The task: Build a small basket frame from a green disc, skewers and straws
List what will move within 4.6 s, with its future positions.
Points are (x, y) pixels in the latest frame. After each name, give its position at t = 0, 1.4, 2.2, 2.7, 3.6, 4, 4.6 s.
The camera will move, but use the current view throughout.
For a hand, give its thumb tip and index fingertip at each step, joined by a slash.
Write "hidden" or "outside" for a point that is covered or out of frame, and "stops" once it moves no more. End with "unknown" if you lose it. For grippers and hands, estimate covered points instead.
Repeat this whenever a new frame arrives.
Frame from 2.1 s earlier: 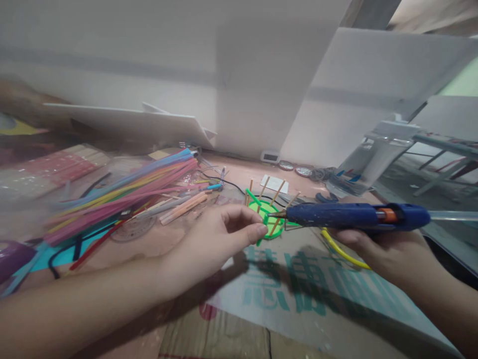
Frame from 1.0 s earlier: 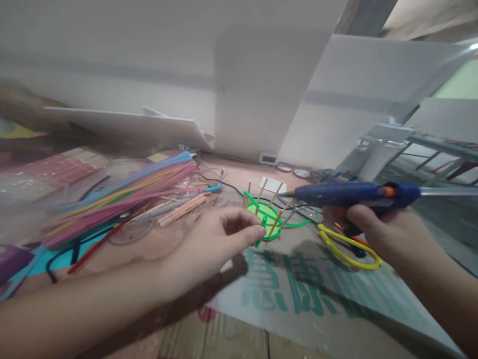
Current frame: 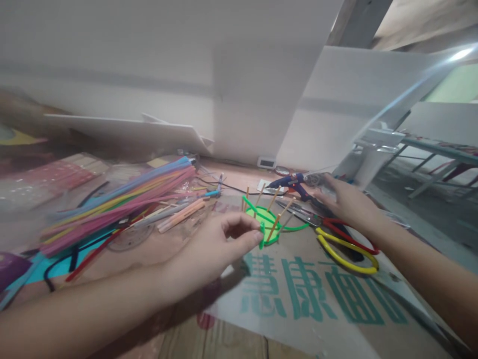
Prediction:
left hand: (262, 234)/(259, 238) (253, 224)/(254, 219) (255, 224)/(260, 223) stops

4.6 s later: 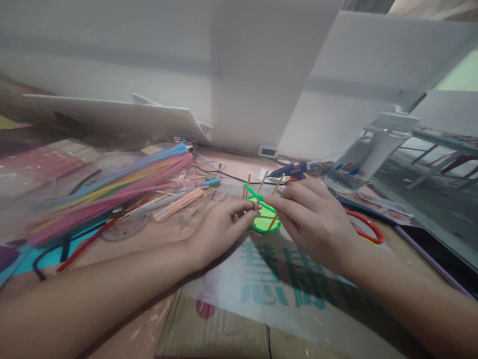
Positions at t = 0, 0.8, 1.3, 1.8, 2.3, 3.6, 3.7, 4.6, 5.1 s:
left hand: (257, 214)/(262, 216) (257, 214)/(262, 214) (256, 214)/(261, 217) (257, 214)/(261, 217) (256, 214)/(261, 218) (256, 215)/(262, 216) (256, 215)/(262, 216) (256, 215)/(262, 217) (247, 217)/(252, 213)
right hand: (274, 208)/(265, 204) (277, 204)/(266, 200) (276, 212)/(262, 203) (274, 211)/(264, 202) (273, 212)/(265, 204) (268, 209)/(264, 194) (269, 208)/(265, 194) (276, 207)/(263, 204) (298, 210)/(291, 200)

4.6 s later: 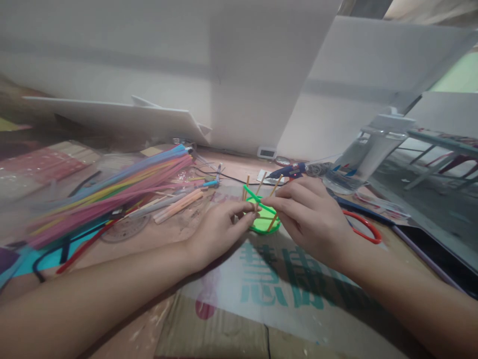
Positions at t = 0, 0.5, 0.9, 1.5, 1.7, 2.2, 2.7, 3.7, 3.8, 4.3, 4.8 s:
left hand: (255, 215)/(261, 218) (246, 218)/(251, 214) (243, 155)/(249, 151) (249, 228)/(251, 217) (253, 227)/(256, 233) (256, 232)/(258, 233) (256, 233)/(257, 235) (253, 230)/(255, 233) stops
right hand: (275, 207)/(261, 205) (296, 211)/(289, 201) (291, 225)/(292, 229) (295, 207)/(292, 203) (308, 200)/(305, 192) (287, 216)/(282, 204) (281, 215)/(276, 207) (280, 212)/(269, 210) (281, 211)/(268, 211) stops

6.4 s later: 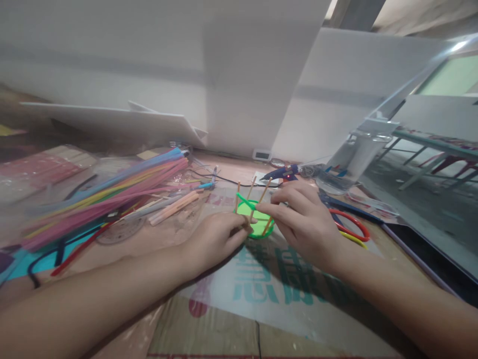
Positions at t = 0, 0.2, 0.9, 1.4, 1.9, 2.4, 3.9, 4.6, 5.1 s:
right hand: (270, 210)/(258, 210) (271, 210)/(258, 211) (270, 211)/(257, 210) (268, 214)/(259, 206) (268, 214)/(263, 203) (276, 212)/(269, 204) (292, 196)/(285, 191) (275, 212)/(267, 200) (273, 212)/(261, 204)

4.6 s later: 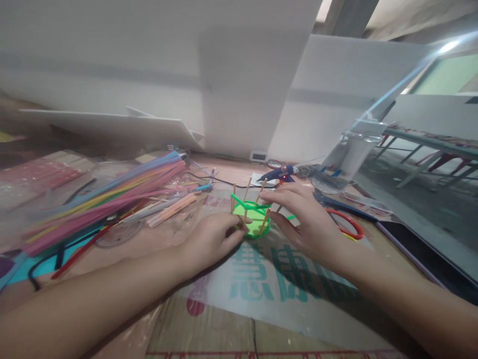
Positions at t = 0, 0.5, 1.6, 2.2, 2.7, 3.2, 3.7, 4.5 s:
curved green pipe cleaner: (290, 217) (290, 217) (290, 217) (279, 217) (278, 211) (281, 202) stops
right hand: (270, 212)/(261, 200) (267, 212)/(255, 205) (300, 177)/(304, 181) (281, 215)/(282, 218) (283, 196)/(292, 204) (278, 224)/(265, 203) (262, 232)/(256, 211) (262, 228)/(254, 221)

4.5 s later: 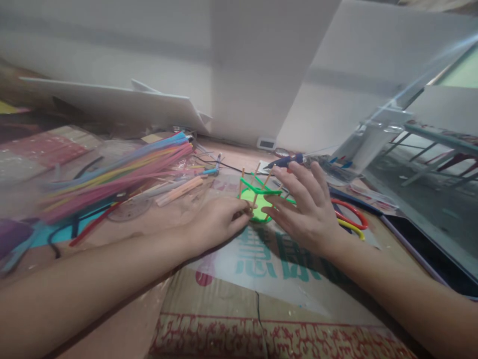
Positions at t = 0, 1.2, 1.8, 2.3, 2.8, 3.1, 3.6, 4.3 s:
right hand: (269, 213)/(262, 206) (385, 176)/(367, 176) (277, 220)/(269, 212) (300, 183)/(296, 189) (262, 194)/(269, 194) (279, 182)/(279, 184) (289, 214)/(274, 203) (317, 197)/(316, 203)

